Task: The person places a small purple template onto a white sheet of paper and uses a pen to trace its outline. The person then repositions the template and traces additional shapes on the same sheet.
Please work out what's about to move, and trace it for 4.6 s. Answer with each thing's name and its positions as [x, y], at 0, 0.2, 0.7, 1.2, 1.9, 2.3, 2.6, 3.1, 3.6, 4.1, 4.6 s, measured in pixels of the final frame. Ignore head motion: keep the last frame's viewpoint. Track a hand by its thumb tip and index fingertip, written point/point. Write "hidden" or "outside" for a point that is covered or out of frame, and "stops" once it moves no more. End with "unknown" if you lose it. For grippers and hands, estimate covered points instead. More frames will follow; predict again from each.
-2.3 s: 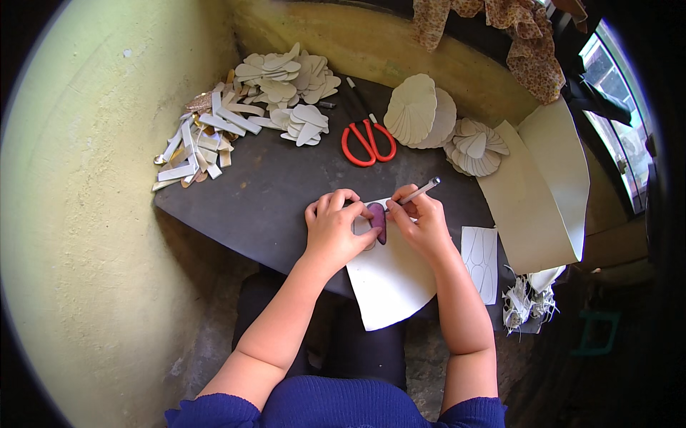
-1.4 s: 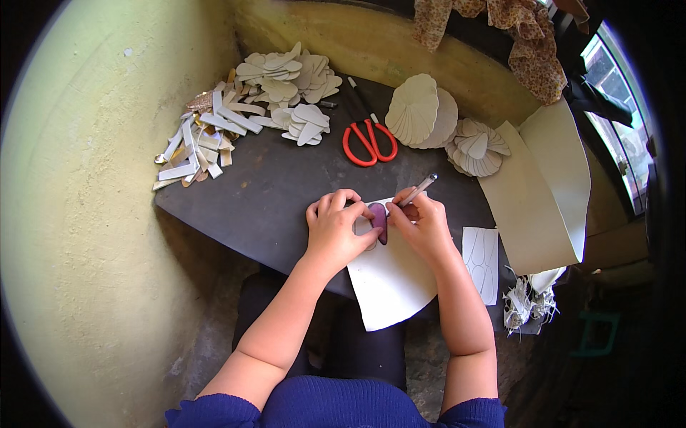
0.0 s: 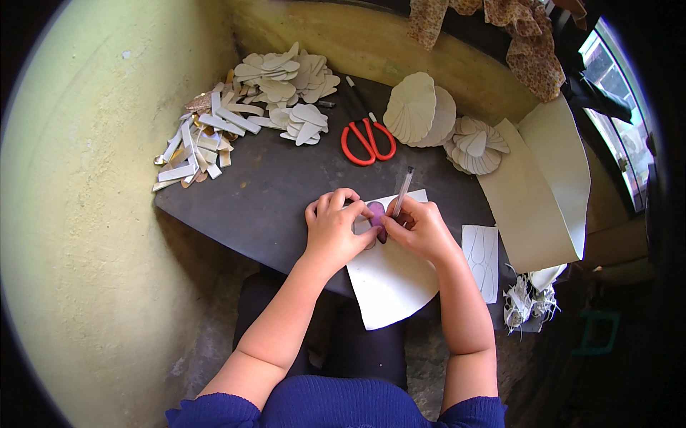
clear ballpoint pen: [401, 197] [400, 197] [414, 196] [406, 196] [401, 205] [400, 205] [402, 204] [397, 217] stops
right hand: [384, 221]/[390, 218] [383, 222]/[389, 219] [392, 204]/[395, 199] [388, 215]/[394, 215] [383, 231]/[385, 226] [384, 230]/[386, 227] [385, 227]/[385, 219] [381, 239]/[384, 230] [381, 239]/[384, 230] [382, 234]/[386, 228] [381, 240]/[384, 231]

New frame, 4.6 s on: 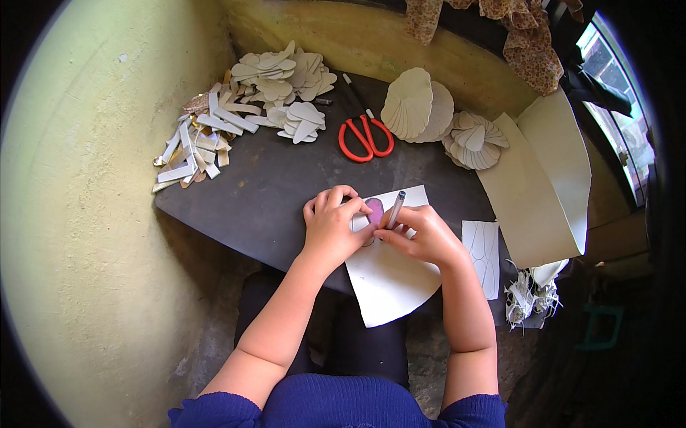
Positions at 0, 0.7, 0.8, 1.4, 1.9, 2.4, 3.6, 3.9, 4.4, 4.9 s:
clear ballpoint pen: [393, 215] [393, 216] [392, 217] [392, 217] [393, 219] [393, 216] [389, 208] [383, 202] [383, 203] [387, 211]
left hand: [371, 231]/[364, 214] [371, 230]/[364, 215] [371, 231]/[364, 214] [369, 226]/[365, 213] [366, 222]/[365, 214] [365, 221]/[365, 215] [358, 220]/[364, 214] stops
right hand: [379, 236]/[383, 228] [378, 237]/[381, 228] [379, 236]/[382, 228] [379, 236]/[382, 228] [379, 233]/[383, 227] [380, 231]/[383, 225] [370, 226]/[374, 204] [369, 226]/[381, 211] [372, 227]/[381, 218] [373, 227]/[376, 215]

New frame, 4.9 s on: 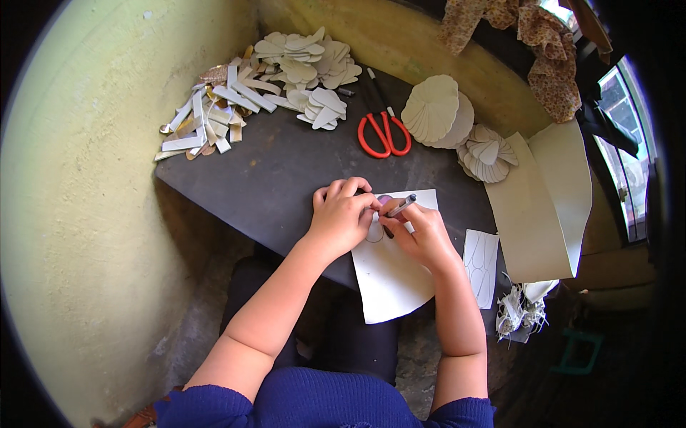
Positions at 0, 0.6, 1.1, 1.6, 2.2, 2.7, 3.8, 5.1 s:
right hand: [382, 224]/[387, 212] [384, 223]/[386, 211] [384, 224]/[386, 212] [384, 219]/[387, 208] [381, 216]/[385, 207] [384, 216]/[385, 207] [385, 211]/[389, 205] [386, 209]/[391, 204]

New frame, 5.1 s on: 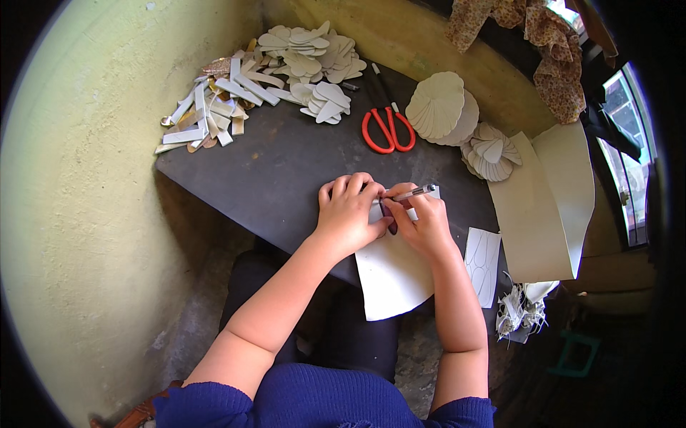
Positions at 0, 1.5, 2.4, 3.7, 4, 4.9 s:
clear ballpoint pen: [407, 195] [408, 193] [409, 181] [406, 182] [413, 174] [423, 176]
right hand: [389, 205]/[394, 200] [391, 202]/[393, 197] [389, 192]/[396, 185] [389, 191]/[393, 184] [393, 185]/[397, 179] [403, 185]/[407, 179]

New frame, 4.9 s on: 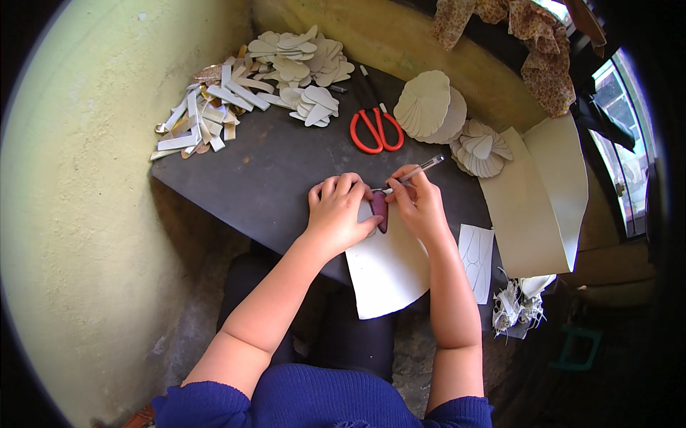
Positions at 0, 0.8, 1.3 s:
left hand: [374, 222]/[366, 197] [381, 239]/[374, 190] [380, 235]/[369, 194]
right hand: [392, 185]/[396, 178] [402, 192]/[409, 193] [399, 195]/[407, 196]

